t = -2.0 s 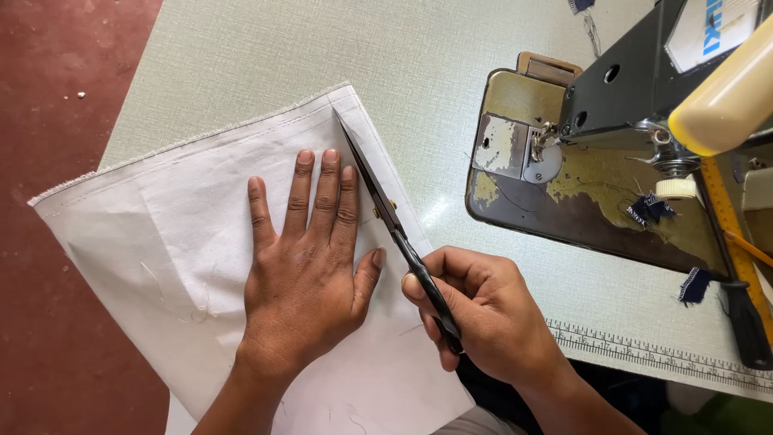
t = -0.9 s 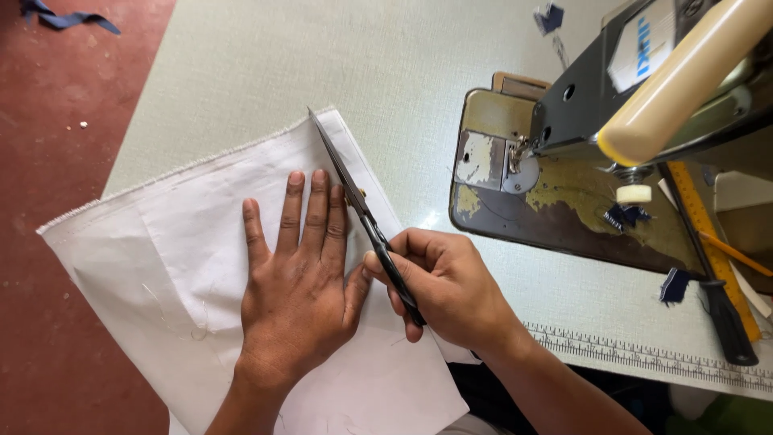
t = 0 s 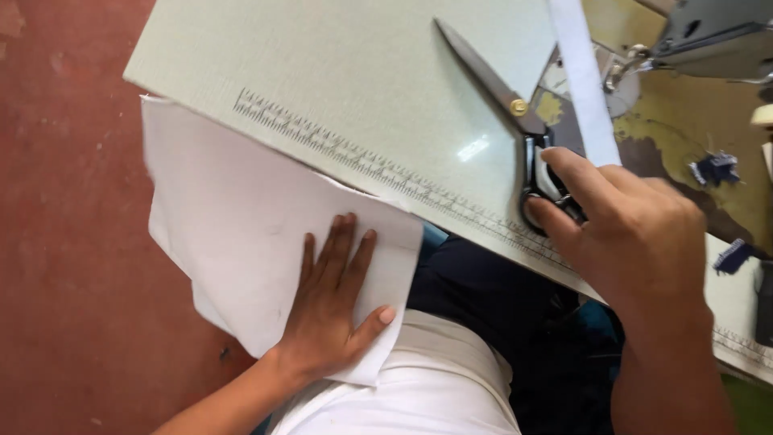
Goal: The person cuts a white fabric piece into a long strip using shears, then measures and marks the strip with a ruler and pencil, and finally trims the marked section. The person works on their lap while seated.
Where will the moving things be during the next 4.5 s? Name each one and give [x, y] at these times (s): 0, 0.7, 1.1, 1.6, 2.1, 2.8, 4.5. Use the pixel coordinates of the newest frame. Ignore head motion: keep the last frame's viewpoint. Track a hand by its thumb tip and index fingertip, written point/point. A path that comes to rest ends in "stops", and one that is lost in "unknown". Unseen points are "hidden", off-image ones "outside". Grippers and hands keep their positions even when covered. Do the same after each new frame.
large white fabric piece: [272, 242] [292, 268] [266, 249] [57, 344] [35, 269] [156, 175] hidden
left hand: [392, 310]/[370, 233] [317, 324]/[324, 266] [240, 314]/[230, 305] outside outside [192, 239]/[189, 226] [283, 333]/[273, 358]
right hand: [533, 200]/[558, 161] [351, 369]/[359, 361] [332, 321]/[322, 289] [265, 256]/[264, 236] [191, 274]/[157, 224] [178, 323]/[151, 300] [443, 311]/[437, 302]

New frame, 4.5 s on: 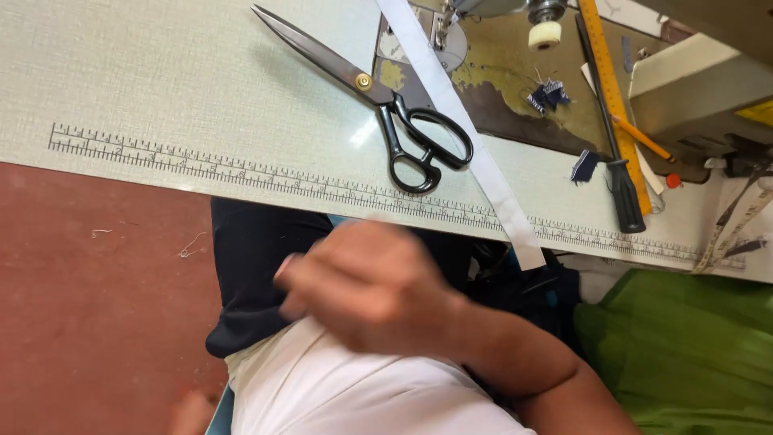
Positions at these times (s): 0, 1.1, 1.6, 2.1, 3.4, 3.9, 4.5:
black-handled tailor's shears: [367, 85] [613, 313] [502, 319] [418, 302] [407, 299] [406, 301] [409, 306]
long white fabric strip: [449, 106] [449, 106] [422, 173] [382, 208] [368, 207] [362, 196] [344, 162]
left hand: [220, 367]/[218, 396] [463, 296]/[466, 288] [451, 246]/[440, 229] [389, 231]/[375, 176] [372, 239]/[355, 175] [374, 241]/[355, 177] [374, 242]/[353, 182]
right hand: [297, 287]/[298, 281] [619, 429]/[575, 368] [506, 398]/[487, 370] [417, 390]/[420, 352] [400, 387]/[412, 349] [398, 386]/[409, 348] [398, 395]/[412, 354]

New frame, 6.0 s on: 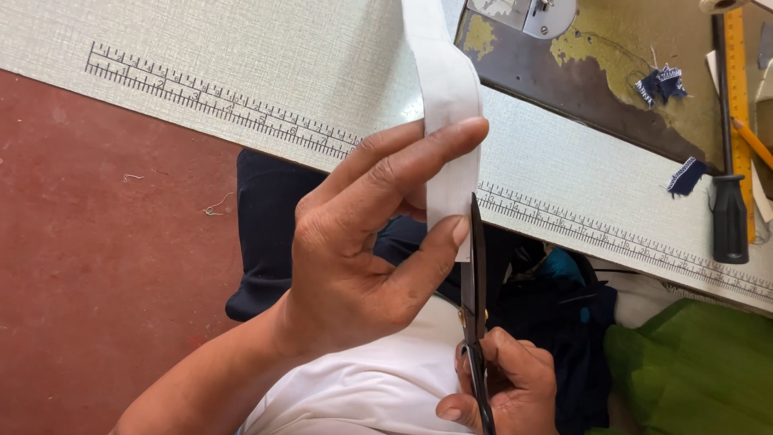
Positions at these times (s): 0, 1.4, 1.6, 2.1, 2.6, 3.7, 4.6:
black-handled tailor's shears: [472, 315] [475, 313] [481, 315] [479, 317] [481, 324] [489, 312] [490, 315]
long white fabric strip: [449, 85] [440, 71] [449, 88] [451, 86] [449, 95] [450, 102] [462, 127]
left hand: [464, 210]/[463, 130] [467, 209]/[465, 123] [477, 226]/[482, 152] [476, 231]/[483, 160] [477, 223]/[474, 137] [470, 220]/[473, 137] [479, 243]/[479, 166]
right hand: [444, 414]/[470, 379] [441, 407]/[467, 375] [451, 409]/[466, 371] [445, 406]/[469, 377] [444, 407]/[466, 369] [453, 407]/[498, 322] [442, 406]/[481, 343]

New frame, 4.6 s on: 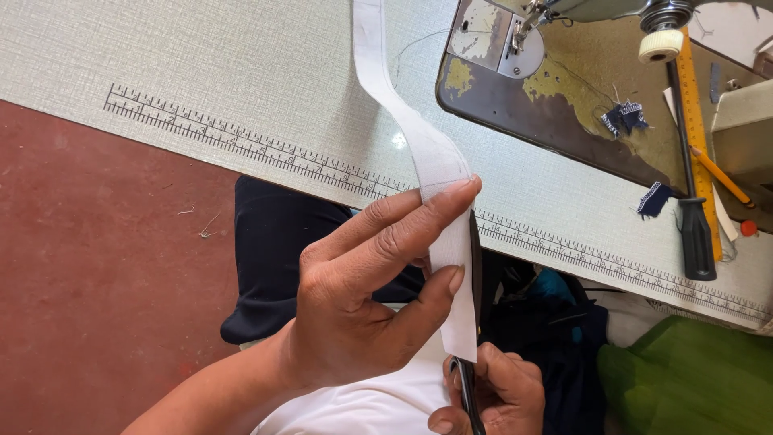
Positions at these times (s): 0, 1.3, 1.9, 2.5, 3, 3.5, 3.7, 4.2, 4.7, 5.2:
long white fabric strip: [438, 160] [431, 185] [443, 197] [443, 213] [439, 222] [437, 219] [441, 224] [442, 229] [426, 206] [435, 225]
left hand: [456, 260]/[453, 193] [443, 231]/[431, 149] [454, 251]/[447, 183] [445, 246]/[434, 175] [450, 255]/[437, 169] [446, 239]/[426, 159] [448, 241]/[429, 165] [448, 253]/[439, 181] [433, 222]/[413, 146] [440, 237]/[429, 169]
right hand: [431, 420]/[468, 358] [424, 420]/[459, 400] [426, 413]/[485, 402] [438, 411]/[478, 356] [419, 409]/[483, 400] [427, 420]/[483, 399] [422, 410]/[488, 399] [432, 409]/[464, 354] [423, 415]/[469, 398] [422, 410]/[485, 398]

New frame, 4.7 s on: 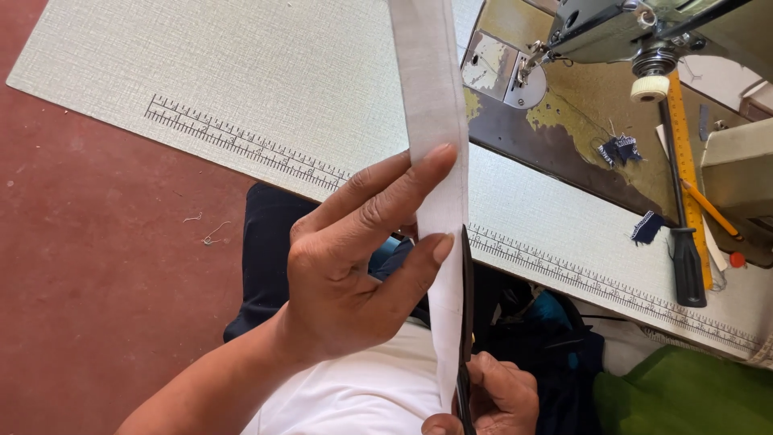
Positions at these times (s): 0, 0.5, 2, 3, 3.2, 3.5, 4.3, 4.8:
long white fabric strip: [442, 217] [449, 235] [452, 241] [455, 289] [451, 293] [457, 310] [457, 332] [453, 338]
left hand: [446, 233]/[434, 163] [452, 246]/[447, 184] [454, 254]/[447, 190] [451, 251]/[440, 181] [449, 251]/[438, 182] [454, 262]/[449, 193] [457, 252]/[449, 187] [452, 257]/[449, 196]
right hand: [426, 418]/[468, 407] [423, 416]/[483, 409] [422, 414]/[478, 406] [435, 419]/[462, 386] [421, 406]/[470, 391] [432, 419]/[469, 387] [440, 424]/[485, 355] [432, 425]/[464, 390]

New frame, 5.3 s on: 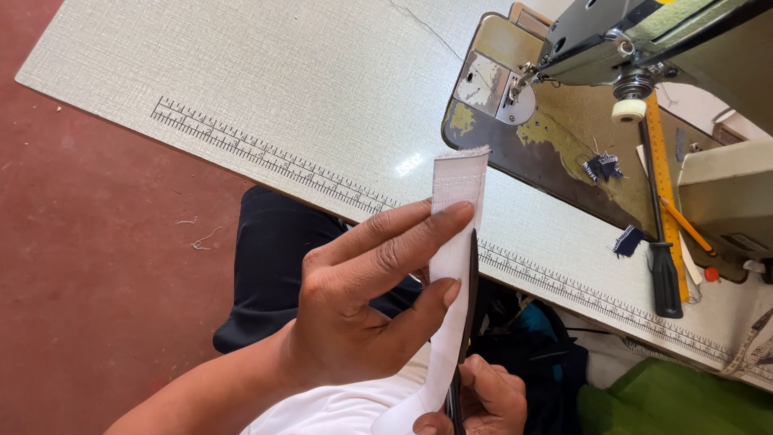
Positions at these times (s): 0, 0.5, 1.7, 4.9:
black-handled tailor's shears: [466, 340] [466, 341] [482, 330] [578, 331]
long white fabric strip: [447, 344] [445, 356] [465, 374] [379, 41]
left hand: [454, 274]/[454, 214] [445, 255]/[451, 201] [468, 296]/[471, 226] [397, 142]/[395, 86]
right hand: [422, 418]/[464, 373] [428, 425]/[465, 409] [439, 425]/[449, 372] [531, 396]/[513, 395]

